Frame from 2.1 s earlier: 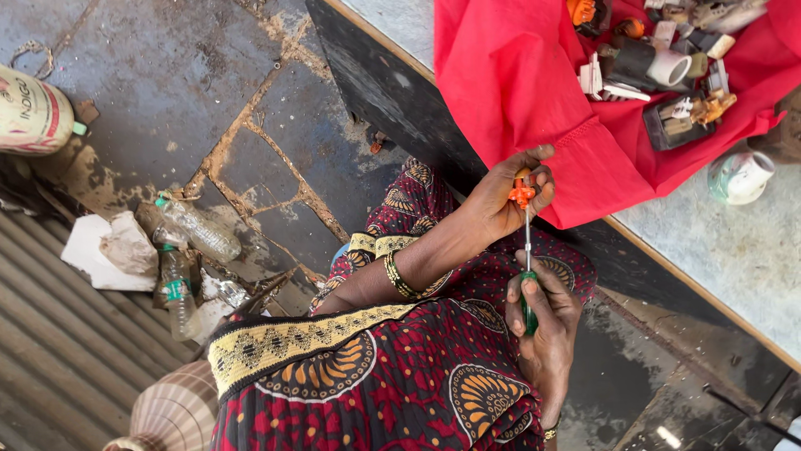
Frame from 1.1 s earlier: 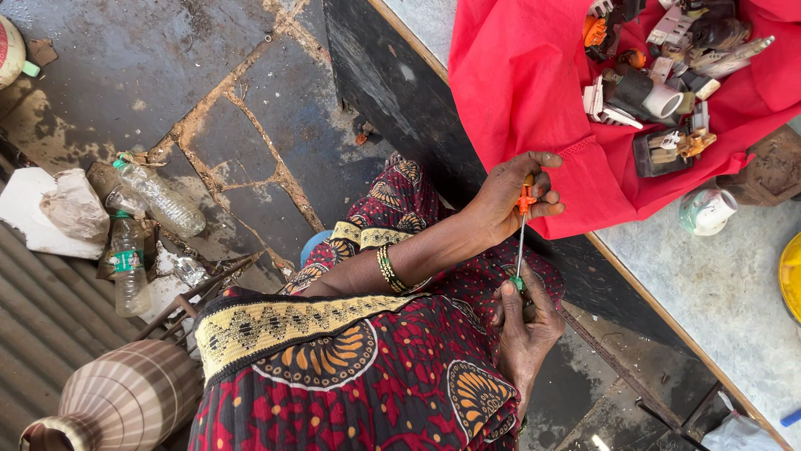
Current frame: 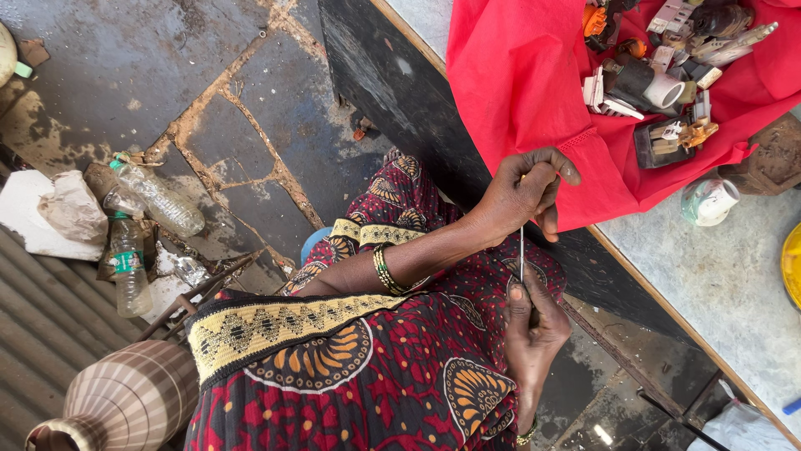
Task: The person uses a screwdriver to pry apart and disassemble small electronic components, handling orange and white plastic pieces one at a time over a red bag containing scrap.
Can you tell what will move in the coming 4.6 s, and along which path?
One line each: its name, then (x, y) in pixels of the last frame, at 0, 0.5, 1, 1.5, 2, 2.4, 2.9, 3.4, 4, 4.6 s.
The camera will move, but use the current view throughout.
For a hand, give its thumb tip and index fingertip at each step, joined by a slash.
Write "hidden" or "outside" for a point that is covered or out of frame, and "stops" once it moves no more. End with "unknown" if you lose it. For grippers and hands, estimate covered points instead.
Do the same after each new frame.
green-handled screwdriver: (522, 276) (521, 260) (515, 281) (520, 257) (514, 245) (541, 278) (516, 277) (542, 274) (676, 234) (715, 243)
orange plastic component with yellow cap: hidden hidden (521, 198) (514, 204) (498, 182) (486, 165) (506, 170) (507, 176) (498, 173) (623, 31)
left hand: (550, 163)/(574, 183) (535, 162)/(557, 174) (533, 157)/(555, 166) (532, 151)/(551, 163) (511, 144)/(534, 149) (497, 125)/(509, 126) (520, 131)/(536, 130) (536, 133)/(560, 126) (521, 118)/(556, 133) outside
right hand: (515, 287)/(524, 264) (513, 285)/(530, 257) (531, 279)/(511, 258) (515, 277)/(528, 251) (513, 263)/(523, 242) (527, 281)/(548, 256) (536, 279)/(509, 257) (550, 287)/(539, 262) (673, 236)/(668, 229) (715, 236)/(716, 233)

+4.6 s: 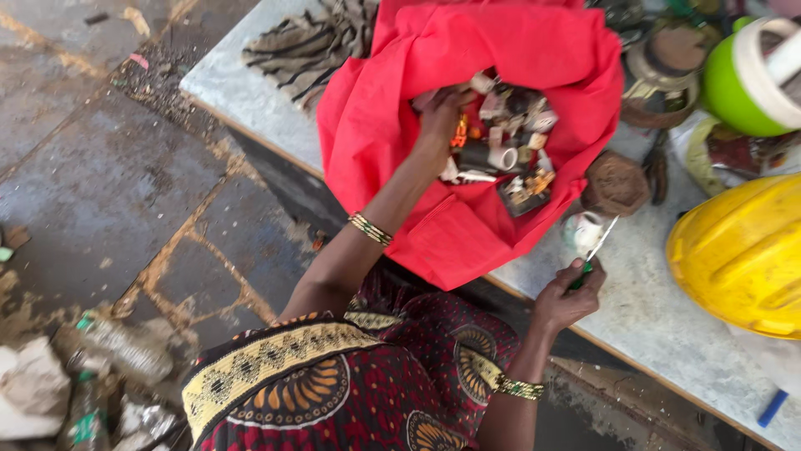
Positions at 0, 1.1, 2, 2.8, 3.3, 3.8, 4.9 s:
small grey electrical component: hidden hidden hidden (481, 137) (502, 183) (514, 244) (459, 221)
left hand: (456, 93)/(467, 85) (433, 79)/(439, 51) (449, 79)/(445, 65) (487, 116)/(494, 127) (507, 209)/(537, 147) (517, 276)/(538, 195) (436, 208)/(468, 203)

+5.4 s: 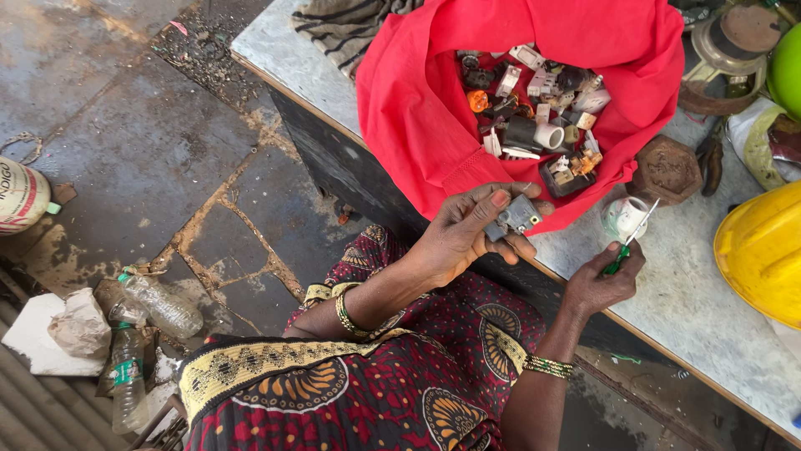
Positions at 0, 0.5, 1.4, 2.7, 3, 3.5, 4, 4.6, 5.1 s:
green-handled screwdriver: (625, 247) (622, 247) (622, 251) (499, 316) (502, 318) (500, 321) (498, 321) (501, 324) (512, 316)
small grey electrical component: (514, 218) (514, 229) (486, 230) (472, 223) (467, 222) (467, 244) (469, 254) (470, 250) (479, 253)
left hand: (491, 191)/(531, 189) (496, 200)/(536, 192) (487, 193)/(524, 214) (477, 189)/(503, 194) (475, 188)/(510, 192) (484, 220)/(504, 220) (485, 234)/(507, 239) (487, 228)/(514, 229) (506, 244)/(533, 235)
right hand: (619, 240)/(633, 241) (617, 240)/(631, 239) (618, 241)/(621, 236) (506, 323)/(491, 304) (513, 322)/(491, 305) (510, 327)/(490, 311) (509, 329)/(489, 312) (513, 330)/(492, 314) (507, 325)/(510, 304)

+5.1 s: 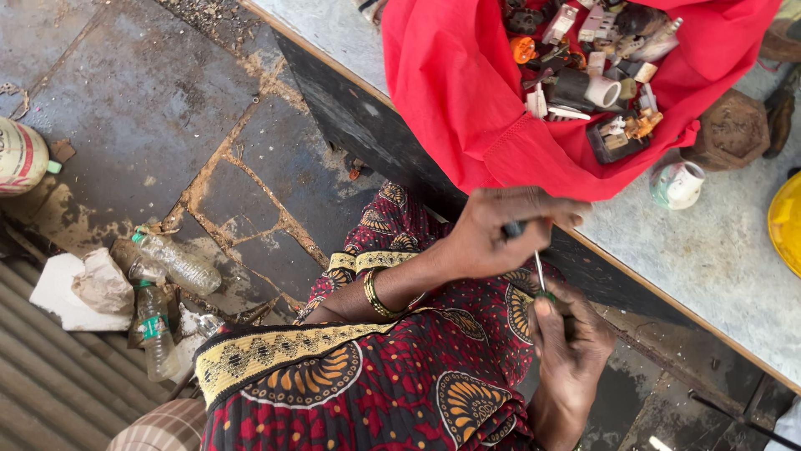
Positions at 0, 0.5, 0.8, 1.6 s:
green-handled screwdriver: (543, 292) (631, 203) (639, 180) (619, 155)
small grey electrical component: (513, 229) (615, 111) (607, 83) (597, 78)
left hand: (545, 219)/(578, 210) (651, 109)/(682, 92) (640, 76)/(658, 75) (641, 47)/(651, 60)
right hand: (537, 302)/(541, 279) (649, 198)/(622, 188) (629, 178)/(642, 163) (619, 163)/(612, 162)

